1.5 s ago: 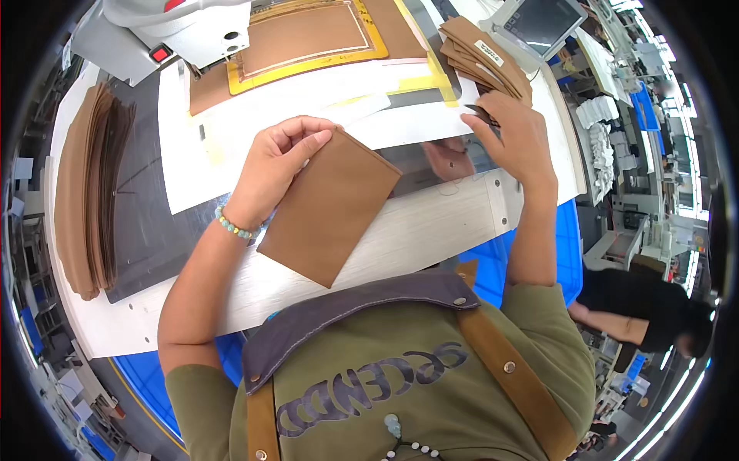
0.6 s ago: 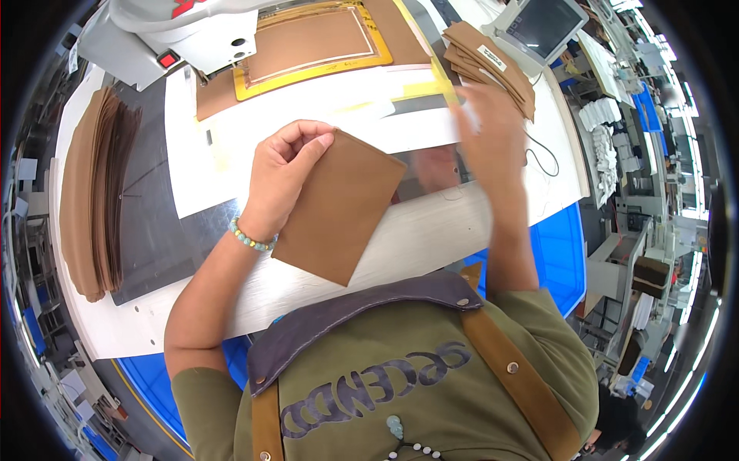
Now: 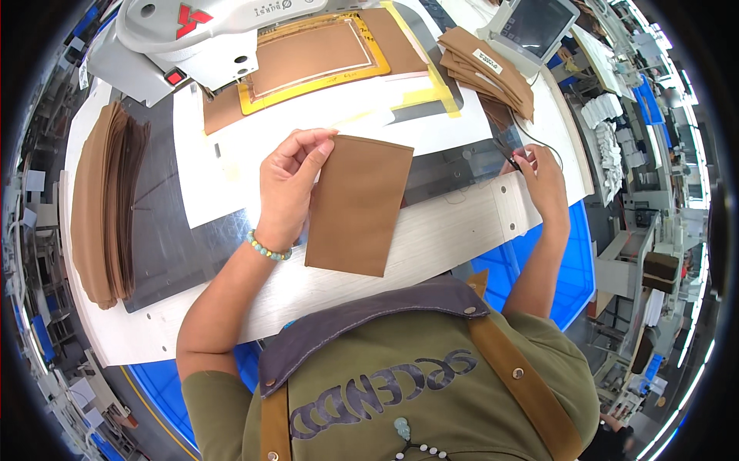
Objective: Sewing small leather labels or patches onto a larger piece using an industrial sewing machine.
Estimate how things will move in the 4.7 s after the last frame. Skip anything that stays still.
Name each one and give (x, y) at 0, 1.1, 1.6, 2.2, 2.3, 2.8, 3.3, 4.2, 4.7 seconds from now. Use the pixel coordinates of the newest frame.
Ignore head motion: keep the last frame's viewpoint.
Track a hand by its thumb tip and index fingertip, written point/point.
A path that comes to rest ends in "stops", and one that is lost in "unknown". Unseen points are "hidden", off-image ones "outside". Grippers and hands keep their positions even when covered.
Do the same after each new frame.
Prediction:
brown pocket patch with white label: (358, 205) (355, 204) (357, 218) (359, 222) (358, 222) (356, 210) (355, 211) (343, 214) (346, 214)
corded red and black heat pen: (512, 158) (508, 155) (361, 157) (356, 156) (356, 156) (440, 138) (531, 156) stops
left hand: (327, 146)/(335, 137) (324, 143)/(331, 140) (328, 154)/(338, 150) (333, 158)/(342, 154) (332, 159)/(342, 155) (327, 152)/(334, 146) (326, 151)/(332, 146) (316, 141)/(322, 146) (320, 144)/(327, 147)
right hand: (525, 158)/(525, 148) (513, 130)/(502, 130) (345, 161)/(361, 157) (342, 164)/(360, 161) (341, 163)/(359, 162) (423, 139)/(428, 154) (395, 142)/(389, 129) (338, 149)/(338, 149) (338, 148)/(338, 148)

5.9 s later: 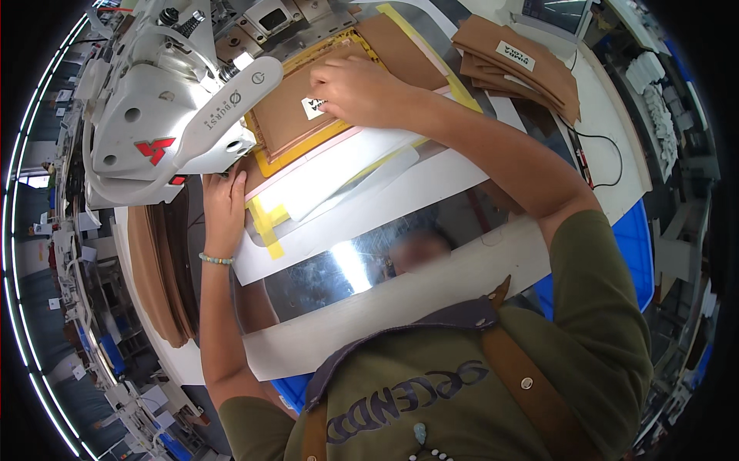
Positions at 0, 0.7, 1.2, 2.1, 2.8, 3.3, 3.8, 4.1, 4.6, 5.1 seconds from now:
brown pocket patch with white label: (303, 109) (305, 117) (308, 106) (299, 110) (320, 89) (325, 82) (329, 76) (326, 74) (325, 81) (317, 126)
large brown fabric panel: (329, 101) (329, 101) (329, 101) (329, 101) (329, 101) (329, 101) (329, 101) (329, 101) (331, 102) (330, 128)
left hand: (242, 178)/(237, 160) (260, 149)/(267, 123) (260, 147)/(267, 122) (254, 137)/(258, 114) (247, 156)/(240, 143) (252, 151)/(247, 135) (249, 152)/(242, 133) (252, 142)/(247, 127) (240, 143)/(240, 133) (237, 145)/(236, 133)
right hand: (316, 112)/(320, 101) (310, 103)/(302, 97) (328, 93)/(316, 88) (304, 93)/(304, 96) (305, 130)/(278, 146) (304, 128)/(277, 141) (302, 128)/(279, 141) (300, 128)/(281, 138) (293, 138)/(277, 148) (292, 129)/(274, 133)

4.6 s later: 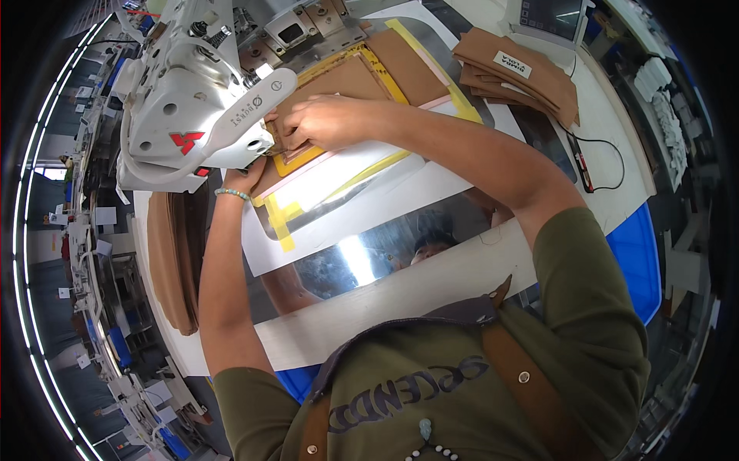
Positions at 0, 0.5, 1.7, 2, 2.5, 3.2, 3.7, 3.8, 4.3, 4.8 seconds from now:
brown pocket patch with white label: (339, 92) (331, 134) (345, 152) (341, 152) (339, 157) (314, 169) (289, 187) (283, 189) (261, 203) (259, 207)
large brown fabric panel: (344, 111) (342, 135) (346, 160) (338, 159) (335, 162) (309, 178) (282, 197) (275, 201) (254, 217) (250, 224)
left hand: (260, 147)/(260, 138) (257, 149)/(256, 138) (318, 188)/(316, 159) (320, 188)/(317, 156) (324, 186)/(316, 155) (331, 181)/(323, 155) (322, 181)/(319, 156) (316, 181)/(314, 155) (301, 180)/(300, 157) (279, 205)/(284, 183)
right hand: (309, 144)/(294, 152) (308, 135)/(292, 138) (409, 125)/(387, 112) (407, 124)/(388, 110) (405, 120)/(385, 108) (375, 136)/(355, 126) (344, 152)/(328, 139) (339, 156)/(325, 144) (373, 144)/(360, 133) (329, 172)/(309, 166)

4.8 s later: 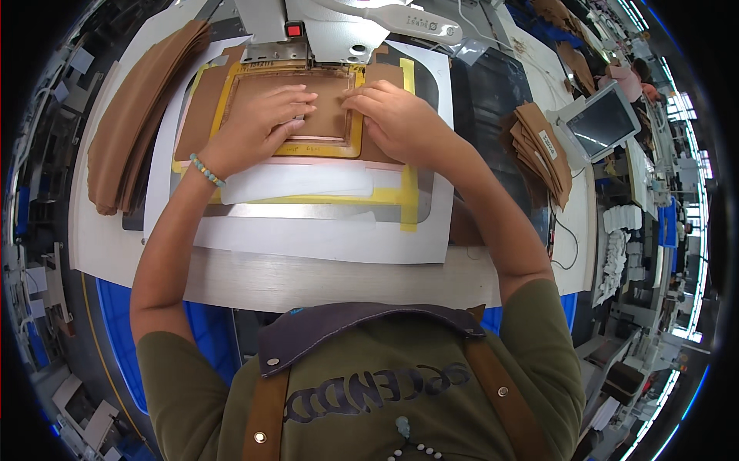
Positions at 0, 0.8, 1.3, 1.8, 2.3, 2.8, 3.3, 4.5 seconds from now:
brown pocket patch with white label: (289, 108) (291, 99) (294, 86) (300, 70) (309, 68) (296, 71) (296, 71) (135, 130)
large brown fabric panel: (289, 113) (294, 104) (298, 92) (300, 76) (306, 72) (291, 83) (341, 77) (149, 132)
translucent white strip: hidden hidden (283, 214) (283, 214) (283, 214) (283, 214) (285, 210) (325, 186)
left hand: (292, 124)/(312, 107) (303, 134)/(328, 124) (307, 114)/(331, 107) (317, 93)/(330, 84) (275, 83)/(281, 71) (199, 92)/(200, 74) (243, 84)/(245, 71) (56, 186)/(47, 160)
right hand: (364, 125)/(349, 107) (350, 160)/(339, 148) (349, 146)/(337, 135) (366, 125)/(350, 110) (370, 120)/(360, 109) (348, 156)/(330, 142) (328, 229)/(300, 202) (365, 168)/(348, 165)

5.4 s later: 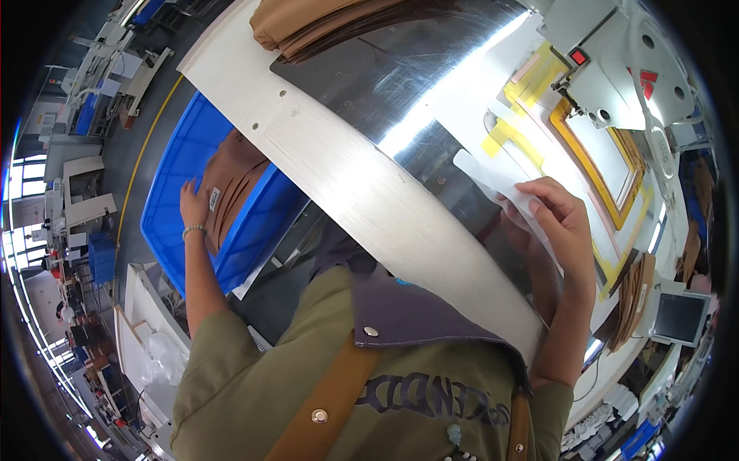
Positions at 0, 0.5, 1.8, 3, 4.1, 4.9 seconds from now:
translucent white strip: (508, 198) (547, 193) (588, 155) (593, 168) (588, 157) (594, 152)
left hand: (206, 188)/(194, 179) (222, 174)/(221, 171) (508, 156)/(537, 147) (516, 135)/(529, 107) (521, 134)/(533, 106) (532, 140)/(541, 109)
right hand: (534, 206)/(518, 195) (557, 199)/(544, 183) (600, 176)/(592, 170) (612, 190)/(608, 186) (610, 192)/(605, 196) (583, 161)/(578, 135)

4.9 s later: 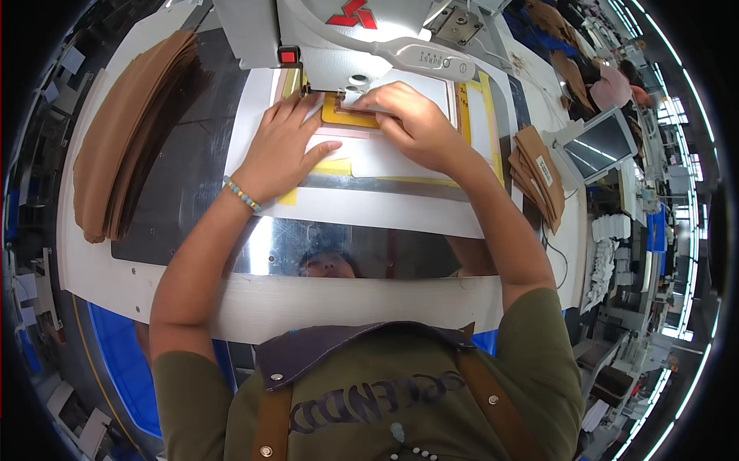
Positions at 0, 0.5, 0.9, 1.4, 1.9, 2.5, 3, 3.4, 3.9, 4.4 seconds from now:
large brown fabric panel: hidden (124, 133) (124, 133) (113, 129) (119, 118) (121, 109) (150, 115) (212, 140) (233, 132) (380, 108)
left hand: (331, 143)/(323, 106) (261, 127)/(256, 99) (164, 168)/(159, 148) (143, 122)/(135, 105) (140, 103)/(137, 96) (136, 84)/(139, 81) (180, 128)/(185, 113) (231, 192)/(243, 172) (146, 229)/(146, 216) (246, 146)/(267, 124)
right hand: (390, 119)/(369, 100) (435, 184)/(428, 158) (448, 192)/(446, 165) (416, 202)/(396, 183) (441, 175)/(430, 158) (435, 177)/(427, 165) (428, 187)/(417, 178) (325, 175)/(313, 161) (326, 158)/(323, 157) (470, 169)/(468, 170)

